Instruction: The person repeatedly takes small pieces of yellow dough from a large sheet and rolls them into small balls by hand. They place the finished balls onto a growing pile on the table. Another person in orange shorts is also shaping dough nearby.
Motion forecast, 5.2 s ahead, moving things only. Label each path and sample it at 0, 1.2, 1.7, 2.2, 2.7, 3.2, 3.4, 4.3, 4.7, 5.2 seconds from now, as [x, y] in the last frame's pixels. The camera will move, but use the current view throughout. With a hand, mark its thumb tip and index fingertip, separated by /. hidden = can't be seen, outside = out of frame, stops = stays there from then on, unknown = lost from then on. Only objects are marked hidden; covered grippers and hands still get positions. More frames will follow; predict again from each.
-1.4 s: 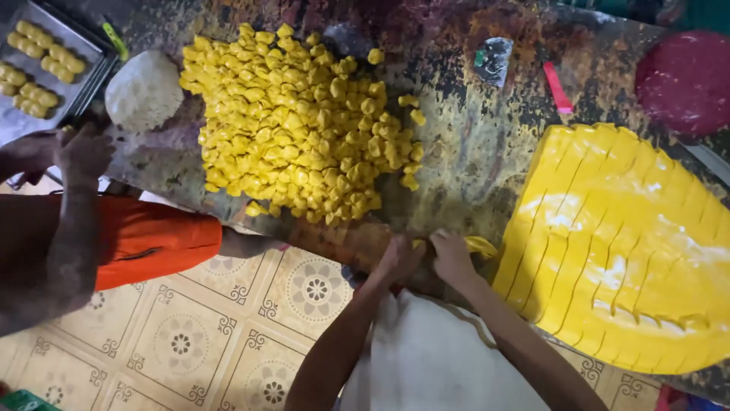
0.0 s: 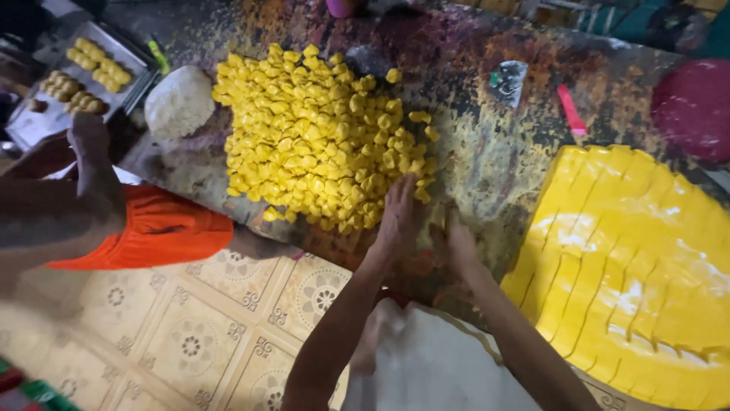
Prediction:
short yellow dough strip: [439, 234] hidden [429, 232] [422, 244] [414, 258] [405, 275] [439, 242] [365, 273] hidden hidden
left hand: [428, 208]/[413, 173] [422, 244]/[415, 255] [420, 219]/[416, 192] [429, 250]/[415, 245] [431, 255]/[424, 262] [404, 198]/[392, 193] [419, 218]/[417, 199] [391, 182]/[370, 152] [442, 286]/[445, 279] [537, 260]/[527, 257]
right hand: [432, 226]/[448, 205] [416, 271]/[424, 253] [427, 239]/[435, 217] [427, 266]/[430, 262] [432, 271]/[418, 250] [393, 279]/[398, 266] [437, 247]/[445, 219] [344, 248]/[354, 259] [440, 266]/[441, 268] [587, 279]/[590, 268]

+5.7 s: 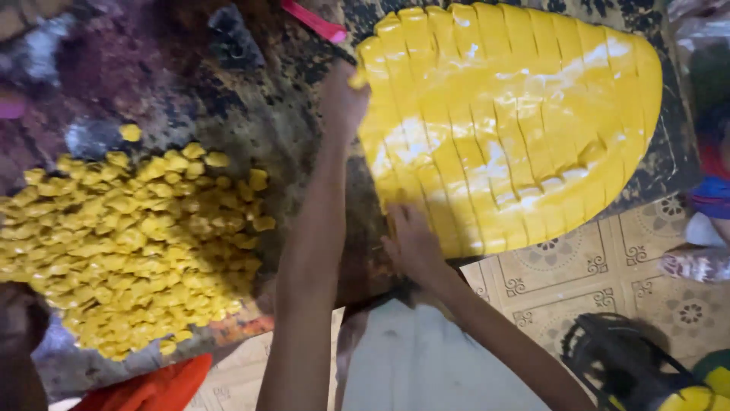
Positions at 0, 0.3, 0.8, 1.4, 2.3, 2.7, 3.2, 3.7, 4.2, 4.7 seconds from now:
long yellow dough strip: [374, 160] [354, 244] [336, 242] [370, 243] [376, 225] [377, 222] [372, 230] [376, 215] [377, 211] [368, 239]
left hand: [363, 86]/[354, 79] [303, 271]/[285, 250] [319, 288]/[294, 267] [363, 297]/[338, 278] [318, 301]/[309, 292] [312, 297]/[324, 306] [279, 278]/[233, 268] [310, 277]/[321, 290] [324, 282]/[323, 285] [299, 256]/[304, 258]
right hand: [385, 239]/[388, 207] [382, 239]/[391, 200] [362, 278]/[364, 262] [396, 229]/[398, 230] [328, 324]/[311, 294] [330, 339]/[328, 306] [309, 325]/[309, 313] [329, 315]/[337, 299] [345, 304]/[312, 274] [325, 358]/[331, 326]

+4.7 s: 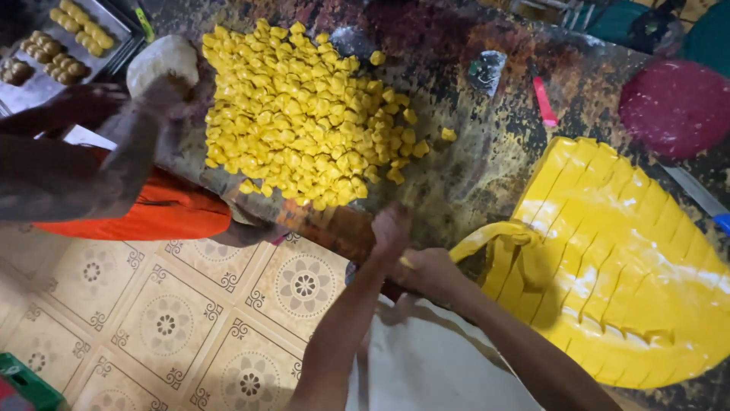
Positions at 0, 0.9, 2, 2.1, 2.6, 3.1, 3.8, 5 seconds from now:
left hand: [406, 212]/[402, 218] [423, 227]/[414, 244] [428, 223]/[426, 199] [429, 244]/[429, 238] [417, 197]/[407, 193] [431, 219]/[422, 239] [437, 224]/[427, 238] [427, 198]/[411, 165]
right hand: [389, 279]/[407, 265] [426, 267]/[433, 266] [431, 210]/[434, 212] [434, 247]/[427, 227] [413, 254]/[420, 252] [424, 256]/[428, 251] [430, 258]/[435, 241] [423, 228]/[430, 231]

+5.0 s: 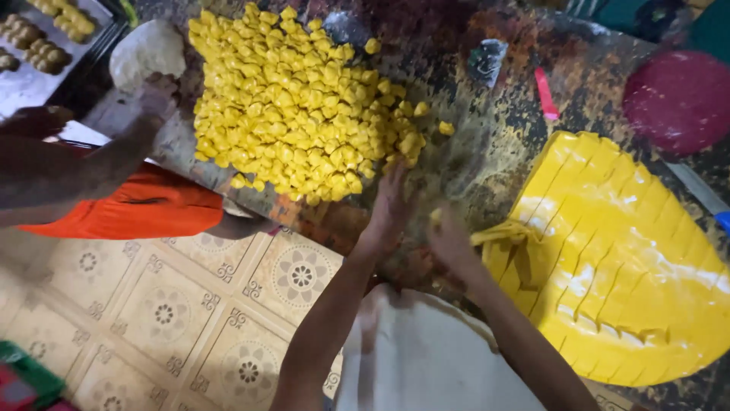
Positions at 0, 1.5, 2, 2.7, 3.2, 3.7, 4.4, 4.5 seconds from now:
long yellow dough strip: [493, 234] [449, 257] [454, 246] [462, 251] [463, 255] [466, 253] [454, 262] [453, 262]
left hand: [422, 195]/[406, 161] [422, 251]/[423, 243] [378, 233]/[379, 224] [404, 218]/[398, 232] [404, 229]/[399, 212] [415, 232]/[409, 244] [407, 239]/[410, 228] [405, 234]/[405, 240]
right hand: [417, 227]/[425, 229] [455, 261]/[464, 248] [406, 250]/[406, 236] [406, 259]/[411, 251] [400, 256]/[401, 226] [404, 266]/[418, 232] [400, 255]/[406, 234] [398, 261]/[406, 234]

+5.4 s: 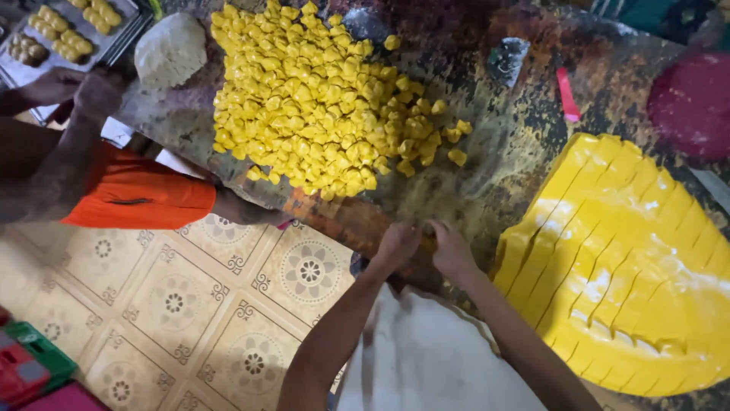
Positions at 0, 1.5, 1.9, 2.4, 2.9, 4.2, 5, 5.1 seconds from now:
long yellow dough strip: [429, 232] hidden hidden hidden [413, 249] hidden [417, 240] [435, 251]
left hand: [416, 230]/[409, 237] [430, 210]/[426, 186] [431, 217]/[422, 234] [433, 238]/[436, 239] [416, 183]/[409, 184] [442, 237]/[434, 251] [419, 241]/[423, 234] [431, 249]/[434, 246]
right hand: [436, 245]/[424, 221] [436, 229]/[442, 207] [426, 251]/[438, 257] [426, 256]/[431, 235] [408, 262]/[414, 243] [461, 265]/[447, 236] [419, 235]/[424, 242] [434, 247]/[440, 246]

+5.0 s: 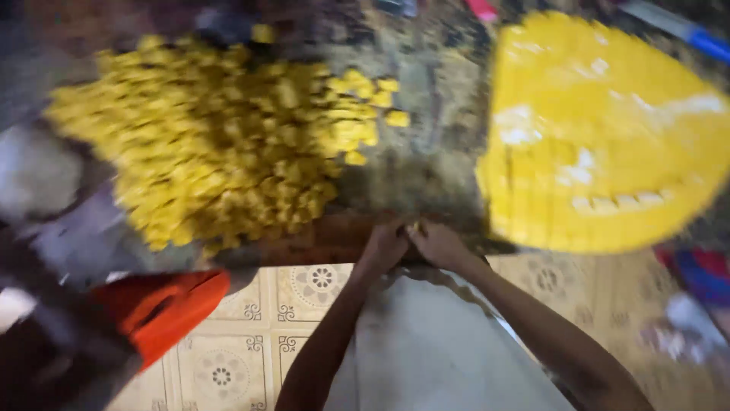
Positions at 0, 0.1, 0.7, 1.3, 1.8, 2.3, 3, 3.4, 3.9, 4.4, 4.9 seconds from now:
long yellow dough strip: [413, 229] [434, 231] hidden hidden hidden hidden hidden hidden hidden hidden hidden
long yellow dough strip: hidden hidden [529, 114] [513, 133] [442, 208] [486, 207] [480, 196] [486, 195] [492, 194] [505, 196] [492, 191]
left hand: [415, 230]/[414, 220] [429, 231]/[431, 225] [514, 127]/[500, 133] [502, 123]/[490, 117] [425, 241]/[409, 211] [458, 253]/[442, 233] [392, 205]/[361, 187] [405, 251]/[398, 236] [409, 248]/[411, 264] [392, 235]/[371, 224] [403, 240]/[405, 256]
right hand: [412, 226]/[419, 226] [433, 229]/[436, 221] [570, 173]/[564, 162] [500, 206]/[526, 171] [466, 227]/[477, 208] [541, 202]/[536, 176] [407, 215]/[410, 184] [404, 264]/[393, 241] [428, 287]/[426, 269] [415, 276]/[404, 238] [421, 276]/[427, 262]

